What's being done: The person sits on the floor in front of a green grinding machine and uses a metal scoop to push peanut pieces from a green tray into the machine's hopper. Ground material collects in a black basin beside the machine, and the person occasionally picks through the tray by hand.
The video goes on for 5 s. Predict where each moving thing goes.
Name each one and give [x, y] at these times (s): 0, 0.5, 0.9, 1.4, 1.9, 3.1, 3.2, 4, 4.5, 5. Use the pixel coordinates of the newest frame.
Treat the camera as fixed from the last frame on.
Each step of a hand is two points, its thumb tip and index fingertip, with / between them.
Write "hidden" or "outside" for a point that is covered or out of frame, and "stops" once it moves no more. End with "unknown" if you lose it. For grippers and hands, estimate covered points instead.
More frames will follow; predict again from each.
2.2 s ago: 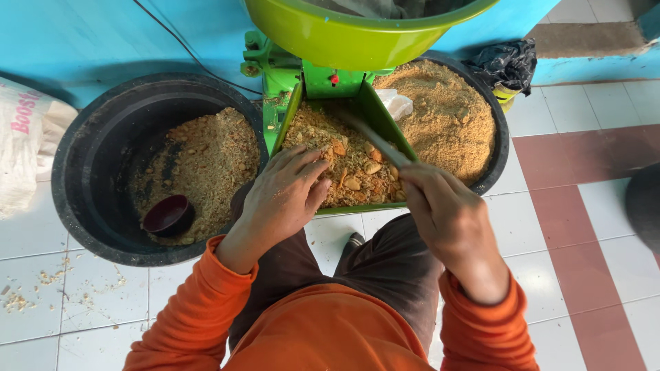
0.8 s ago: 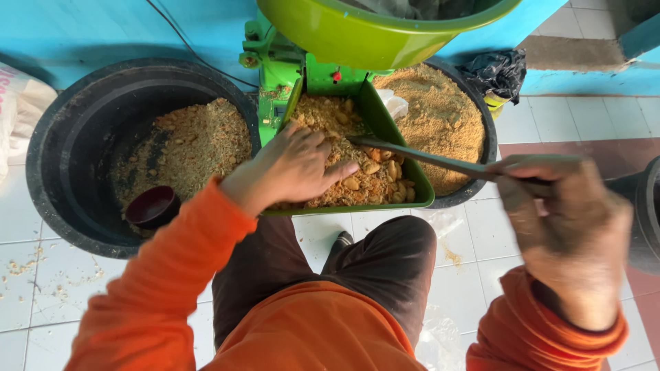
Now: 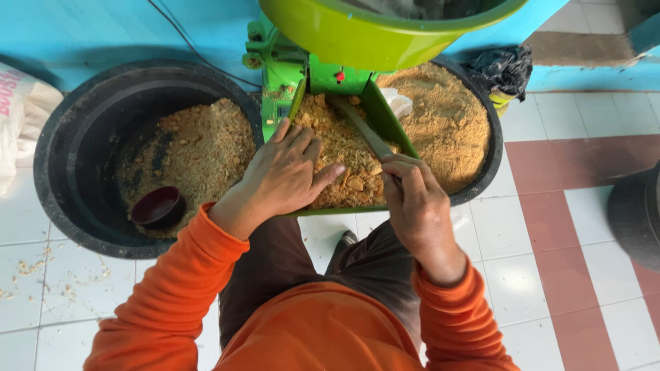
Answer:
long-handled flat scoop: [367, 134] [372, 139] [375, 151] [357, 137] [440, 175] [363, 132] [377, 140] [369, 137] [364, 156] [425, 171]
pile of coarse peanut pieces: [342, 160] [341, 163] [341, 164] [332, 159] [343, 172] [334, 160] [340, 160] [331, 163] [331, 173] [343, 172]
left hand: [342, 167]/[314, 141] [340, 179]/[316, 156] [340, 183]/[316, 159] [336, 179]/[317, 156] [345, 147]/[304, 162] [317, 182]/[306, 156] [318, 183]/[308, 155] [318, 183]/[309, 156] [296, 145]/[290, 140] [329, 119]/[323, 129]
right hand: [384, 176]/[391, 169] [390, 179]/[393, 170] [413, 193]/[416, 184] [372, 178]/[371, 167] [495, 210]/[501, 196] [381, 168]/[382, 155] [413, 185]/[414, 172] [397, 175]/[399, 163] [390, 195]/[391, 185] [465, 217]/[470, 206]

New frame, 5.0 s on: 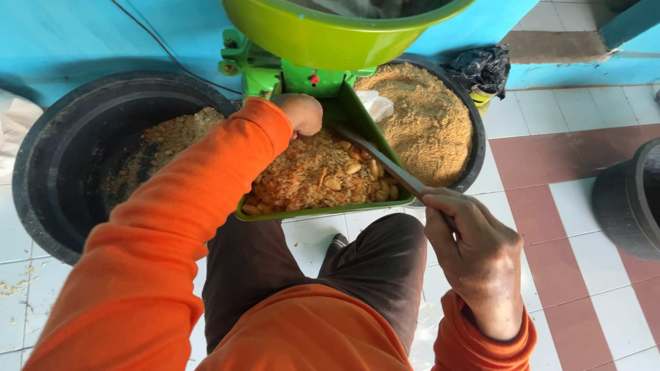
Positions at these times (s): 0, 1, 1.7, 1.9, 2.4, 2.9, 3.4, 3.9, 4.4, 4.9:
long-handled flat scoop: [390, 165] [349, 137] [329, 147] [311, 150] [334, 148] [350, 156] [333, 132] [337, 140] [310, 158] [308, 141]
pile of coarse peanut pieces: [322, 173] [313, 170] [304, 155] [301, 160] [301, 163] [294, 164] [302, 161] [297, 159] [289, 168] [297, 166]
left hand: [305, 121]/[300, 131] [296, 133]/[290, 131] [306, 182]/[286, 153] [305, 183]/[285, 154] [300, 184]/[284, 156] [298, 183]/[283, 156] [297, 184]/[283, 156] [297, 192]/[284, 161] [298, 185]/[276, 160] [299, 185]/[280, 162]
right hand: [430, 207]/[433, 197] [374, 170]/[371, 158] [354, 192]/[354, 180] [342, 200]/[341, 189] [356, 200]/[357, 191] [400, 206]/[397, 186] [357, 173]/[359, 160] [384, 186]/[383, 173] [349, 196]/[350, 180] [326, 192]/[325, 181]

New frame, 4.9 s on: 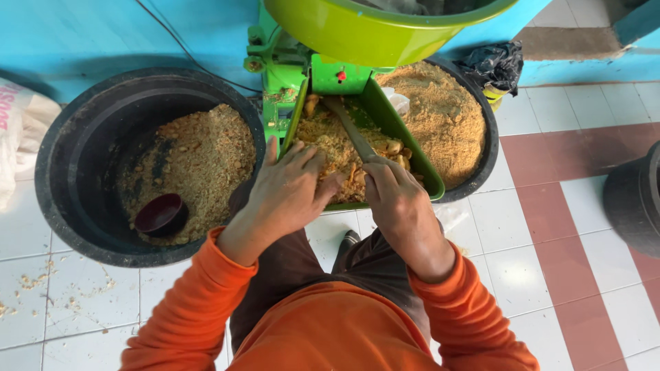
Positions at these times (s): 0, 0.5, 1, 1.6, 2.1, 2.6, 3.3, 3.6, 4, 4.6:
long-handled flat scoop: [354, 134] [387, 133] [363, 148] [373, 138] [375, 130] [381, 127] [396, 154] [440, 166] [473, 176] [504, 178]
pile of coarse peanut pieces: [342, 158] [354, 152] [346, 158] [345, 162] [346, 157] [345, 155] [348, 162] [350, 167] [353, 170] [362, 177]
left hand: [339, 177]/[318, 155] [335, 167]/[323, 152] [330, 170]/[320, 152] [329, 174]/[319, 157] [330, 173]/[321, 153] [327, 173]/[318, 152] [324, 175]/[317, 155] [328, 175]/[320, 157] [341, 129]/[333, 128] [400, 154]/[397, 153]
right hand: [370, 184]/[371, 172] [415, 177]/[418, 163] [385, 193]/[387, 182] [386, 179]/[389, 168] [394, 164]/[395, 151] [400, 159]/[401, 149] [447, 192]/[445, 177] [492, 199]/[494, 181] [539, 217]/[549, 200] [584, 232]/[594, 226]

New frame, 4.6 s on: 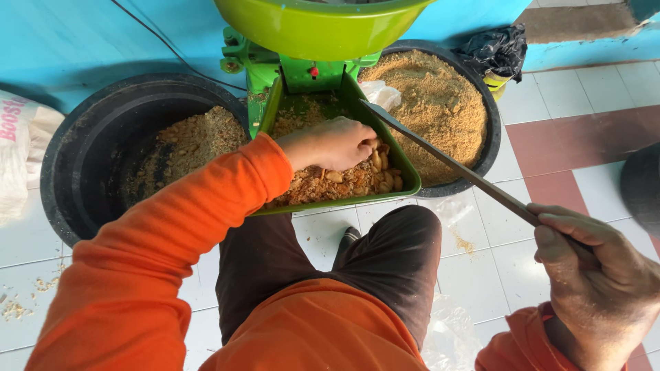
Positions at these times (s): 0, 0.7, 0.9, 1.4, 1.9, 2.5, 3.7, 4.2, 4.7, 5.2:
long-handled flat scoop: [459, 169] [433, 171] [387, 141] [379, 142] [387, 158] [368, 138] [322, 121] [318, 115] [396, 143] [385, 153]
pile of coarse peanut pieces: [332, 173] [330, 153] [327, 149] [323, 149] [321, 164] [318, 162] [294, 150] [299, 152] [299, 152] [316, 167]
left hand: [368, 148]/[368, 147] [331, 188]/[340, 160] [325, 188]/[325, 150] [313, 154]/[321, 150] [323, 102]/[335, 102] [310, 102]/[312, 98] [293, 154]/[284, 152] [290, 155]/[284, 156] [296, 159]/[290, 145] [286, 129]/[304, 129]
right hand: [539, 224]/[550, 218] [496, 221]/[501, 200] [423, 184]/[426, 166] [414, 180]/[416, 166] [423, 209]/[428, 196] [387, 177]/[389, 167] [352, 154]/[350, 147] [332, 153]/[334, 146] [466, 174]/[471, 157] [438, 181]/[445, 161]

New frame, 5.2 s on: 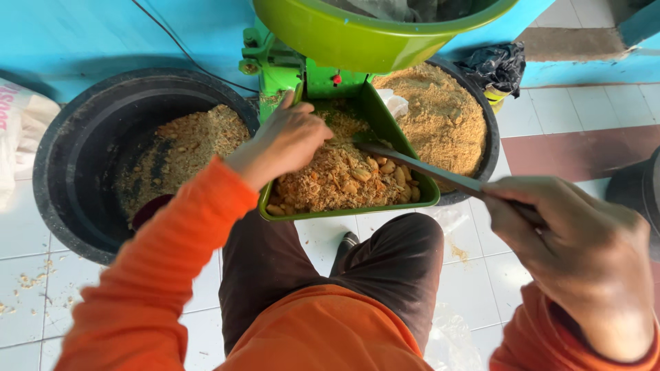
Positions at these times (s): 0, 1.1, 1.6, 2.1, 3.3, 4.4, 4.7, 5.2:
long-handled flat scoop: [431, 171] [375, 128] [409, 148] [348, 154] [366, 140] [356, 128] [362, 134] [353, 133]
pile of coarse peanut pieces: [338, 175] [347, 167] [346, 167] [325, 167] stops
left hand: [311, 137]/[328, 137] [326, 159]/[322, 164] [307, 178]/[305, 167] [308, 180]/[303, 167] [310, 178]/[299, 174] stops
right hand: [483, 200]/[491, 182] [388, 161]/[391, 155] [458, 168]/[475, 164] [382, 175]/[396, 162] [392, 187]/[397, 182] [370, 166]/[373, 155] [400, 181]/[401, 171] [375, 165]/[375, 155]

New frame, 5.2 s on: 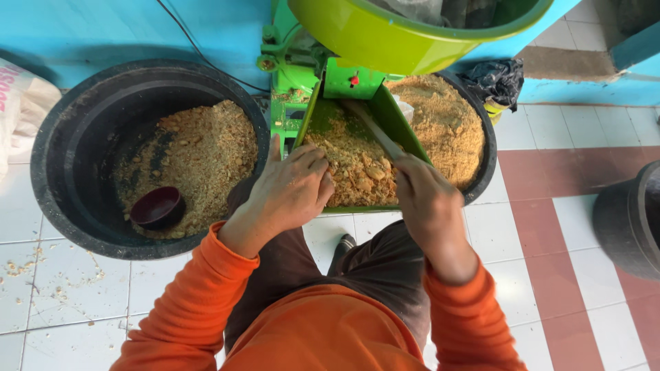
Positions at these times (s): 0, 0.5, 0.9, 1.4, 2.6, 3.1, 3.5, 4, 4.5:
long-handled flat scoop: [377, 133] [380, 127] [480, 168] [495, 176] [413, 138] [449, 159] [459, 158] [405, 158] [382, 138]
pile of coarse peanut pieces: [353, 165] [354, 167] [369, 175] [369, 174] [372, 168] [385, 165] [384, 163] [373, 160] [363, 157]
left hand: [327, 176]/[320, 171] [328, 175]/[322, 168] [353, 180]/[353, 155] [383, 170]/[381, 163] [350, 127]/[338, 133] [357, 181]/[348, 170] [363, 175]/[339, 158] [351, 168]/[333, 159] [353, 166]/[332, 155]
right hand: [397, 165]/[397, 156] [395, 158]/[394, 149] [557, 187]/[585, 172] [549, 179]/[584, 156] [426, 171]/[436, 163] [493, 185]/[512, 181] [509, 183]/[528, 178] [446, 187]/[459, 182] [400, 184]/[407, 175]

